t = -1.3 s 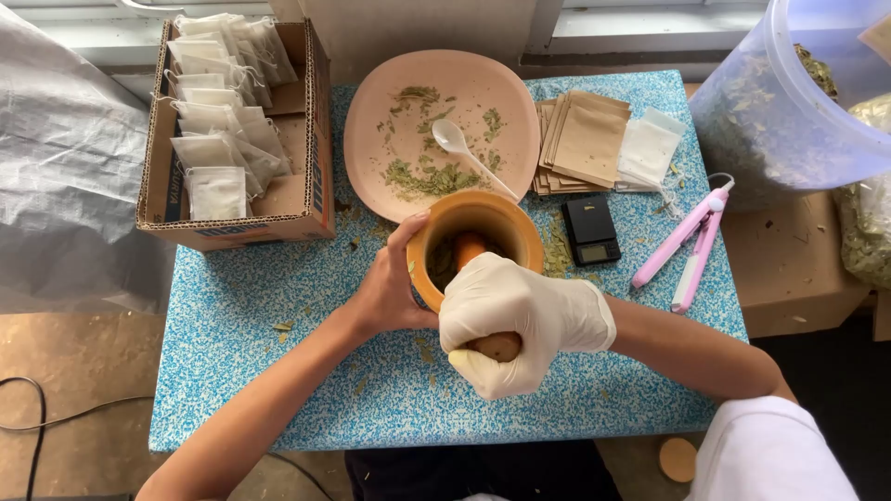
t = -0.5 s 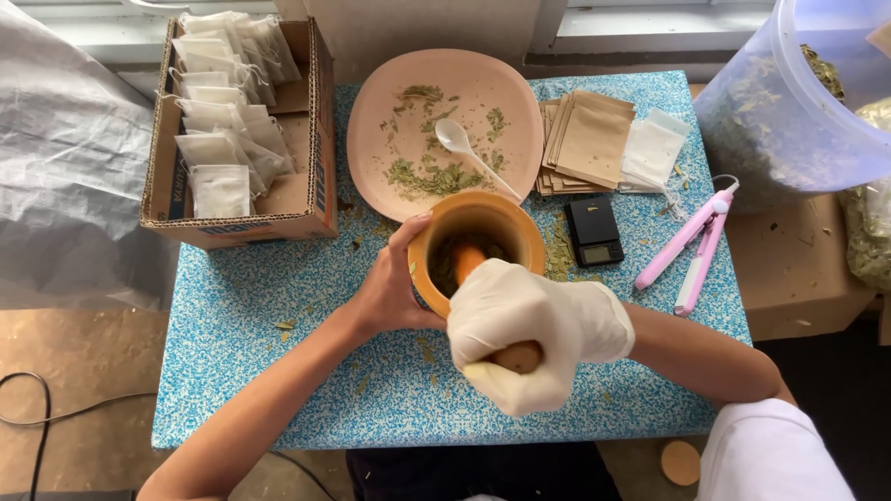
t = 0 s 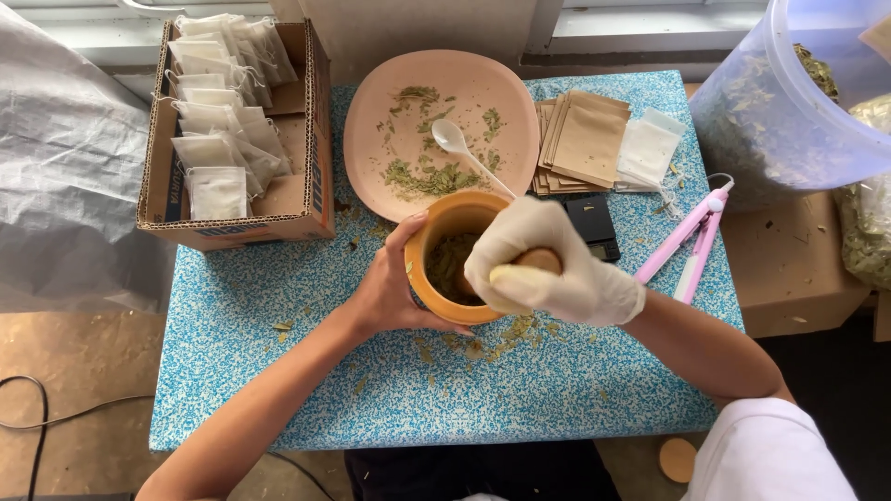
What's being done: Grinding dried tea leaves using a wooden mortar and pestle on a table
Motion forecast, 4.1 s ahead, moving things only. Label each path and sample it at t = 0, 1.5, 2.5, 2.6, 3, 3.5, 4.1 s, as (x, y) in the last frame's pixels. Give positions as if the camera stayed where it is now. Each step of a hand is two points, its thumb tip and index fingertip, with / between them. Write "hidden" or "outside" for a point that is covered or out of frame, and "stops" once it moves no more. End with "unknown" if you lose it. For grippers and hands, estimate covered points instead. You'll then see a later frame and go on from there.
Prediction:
wooden pestle: (510, 267) (521, 262) (504, 257) (493, 259) (505, 258) (513, 261) (498, 300)
right hand: (484, 288)/(519, 318) (505, 271)/(551, 298) (486, 268)/(535, 299) (481, 268)/(527, 295) (484, 273)/(540, 302) (498, 272)/(548, 310) (492, 353)/(500, 366)

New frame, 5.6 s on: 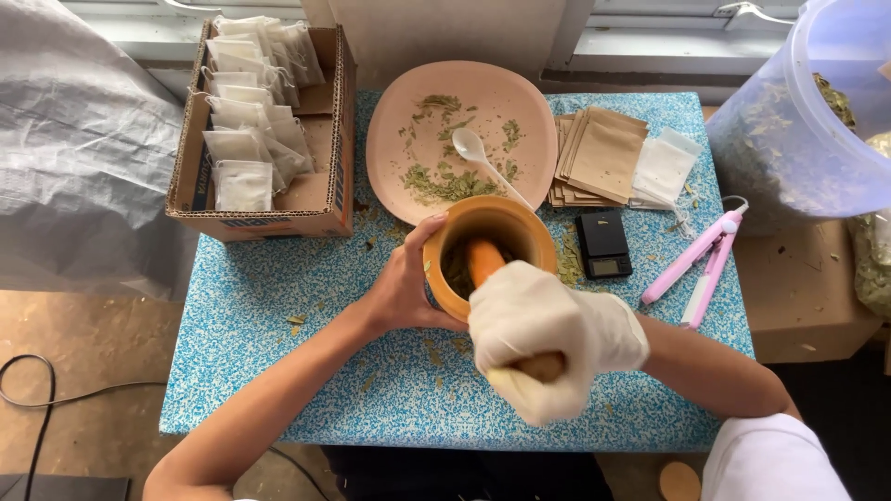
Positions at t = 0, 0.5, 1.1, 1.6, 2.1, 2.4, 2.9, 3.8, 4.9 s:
wooden pestle: (508, 306) (502, 287) (507, 274) (503, 272) (517, 275) (528, 266) (525, 271) (515, 288) (524, 274)
right hand: (501, 348)/(509, 384) (479, 314)/(499, 346) (497, 292)/(514, 335) (501, 277)/(515, 322) (507, 258)/(528, 306) (531, 249)/(546, 296) (503, 270)/(539, 308) (483, 310)/(512, 347) (517, 282)/(544, 330)

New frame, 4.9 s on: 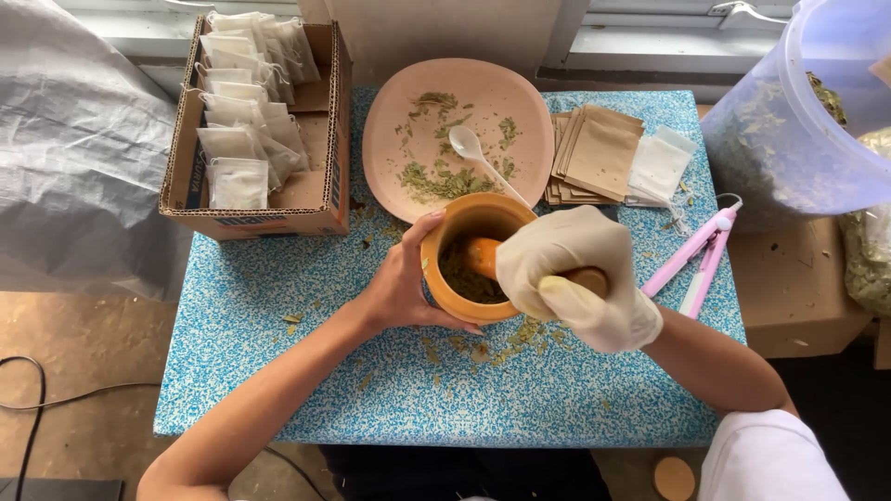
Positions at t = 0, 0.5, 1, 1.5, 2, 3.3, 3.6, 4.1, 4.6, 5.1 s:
wooden pestle: (526, 269) (520, 259) (531, 267) (527, 247) (511, 277) (531, 267) (542, 258) (527, 253) (533, 264) (529, 263)
right hand: (520, 277)/(545, 326) (485, 260)/(525, 302) (534, 270)/(562, 321) (516, 242)/(544, 286) (490, 297)/(516, 343) (517, 266)/(536, 305) (542, 253)/(578, 292) (490, 254)/(547, 296) (500, 271)/(545, 315) (501, 257)/(548, 312)

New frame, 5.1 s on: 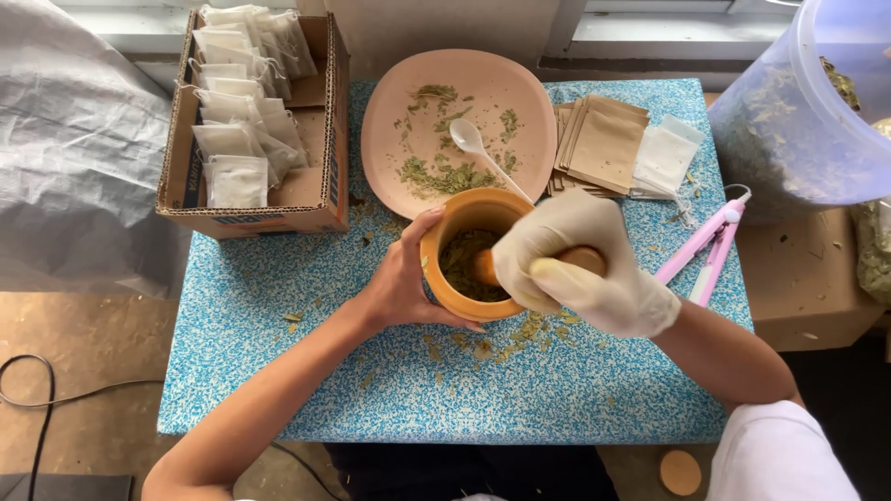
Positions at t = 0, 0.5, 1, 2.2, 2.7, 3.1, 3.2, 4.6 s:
wooden pestle: (530, 264) (511, 271) (512, 265) (525, 261) (514, 261) (496, 256) (503, 254) (531, 280)
right hand: (500, 259)/(550, 315) (497, 274)/(524, 305) (537, 262)/(530, 314) (512, 257)/(531, 311) (540, 224)/(535, 279) (530, 228)/(521, 280) (482, 228)/(507, 293) (526, 279)/(545, 333)

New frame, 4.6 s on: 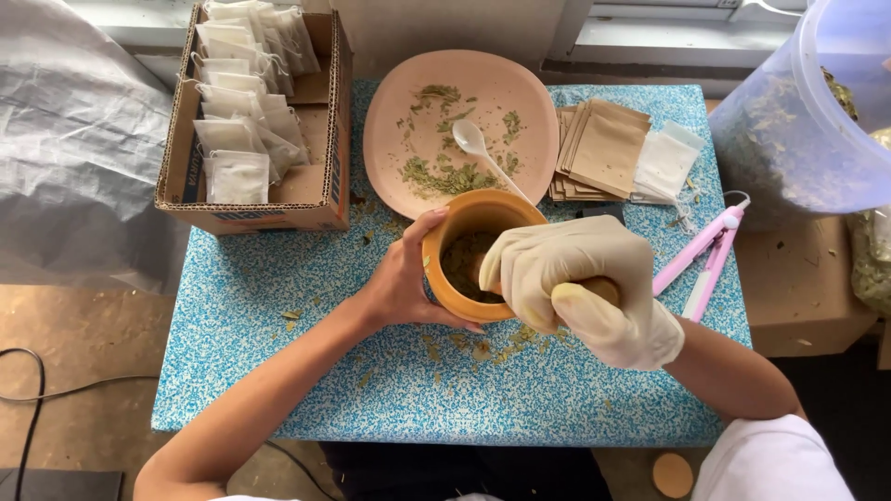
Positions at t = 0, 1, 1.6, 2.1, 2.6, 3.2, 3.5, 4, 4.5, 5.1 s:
wooden pestle: (536, 281) (513, 257) (532, 261) (523, 247) (538, 263) (541, 256) (535, 260) (523, 258) (521, 234) (529, 233)
right hand: (532, 281)/(548, 335) (545, 220)/(539, 286) (524, 244)/(534, 300) (503, 217)/(513, 272) (533, 255)/(548, 308) (534, 241)/(558, 292) (523, 241)/(545, 293) (519, 227)/(522, 268) (525, 203)/(537, 241) (512, 223)/(532, 271)

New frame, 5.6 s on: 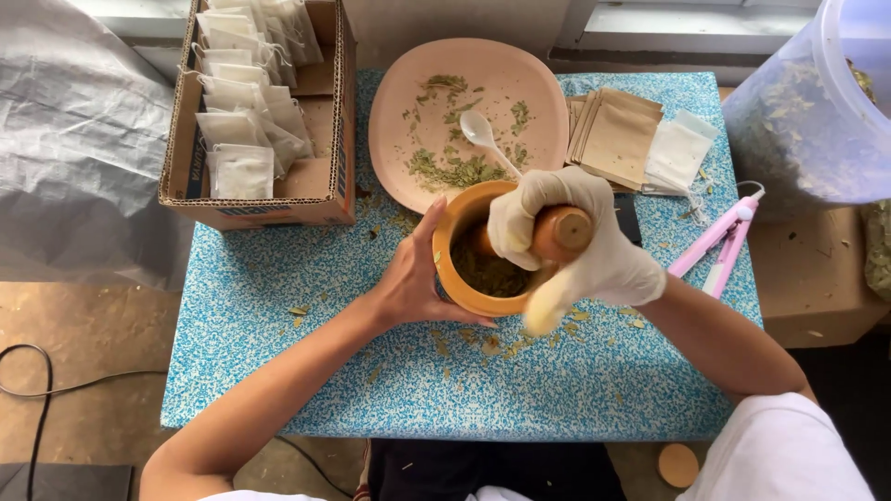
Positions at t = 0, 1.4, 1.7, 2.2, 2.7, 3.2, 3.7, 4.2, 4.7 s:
wooden pestle: (529, 237) (557, 228) (540, 214) (524, 236) (529, 245) (531, 239) (523, 243) (507, 245) (532, 252)
right hand: (522, 337)/(520, 253) (514, 249)/(529, 214) (497, 231)/(548, 174) (483, 274)/(508, 258) (483, 267)/(501, 257) (494, 257)/(509, 256) (499, 256)/(538, 277) (474, 262)/(495, 254) (479, 260)/(481, 263)

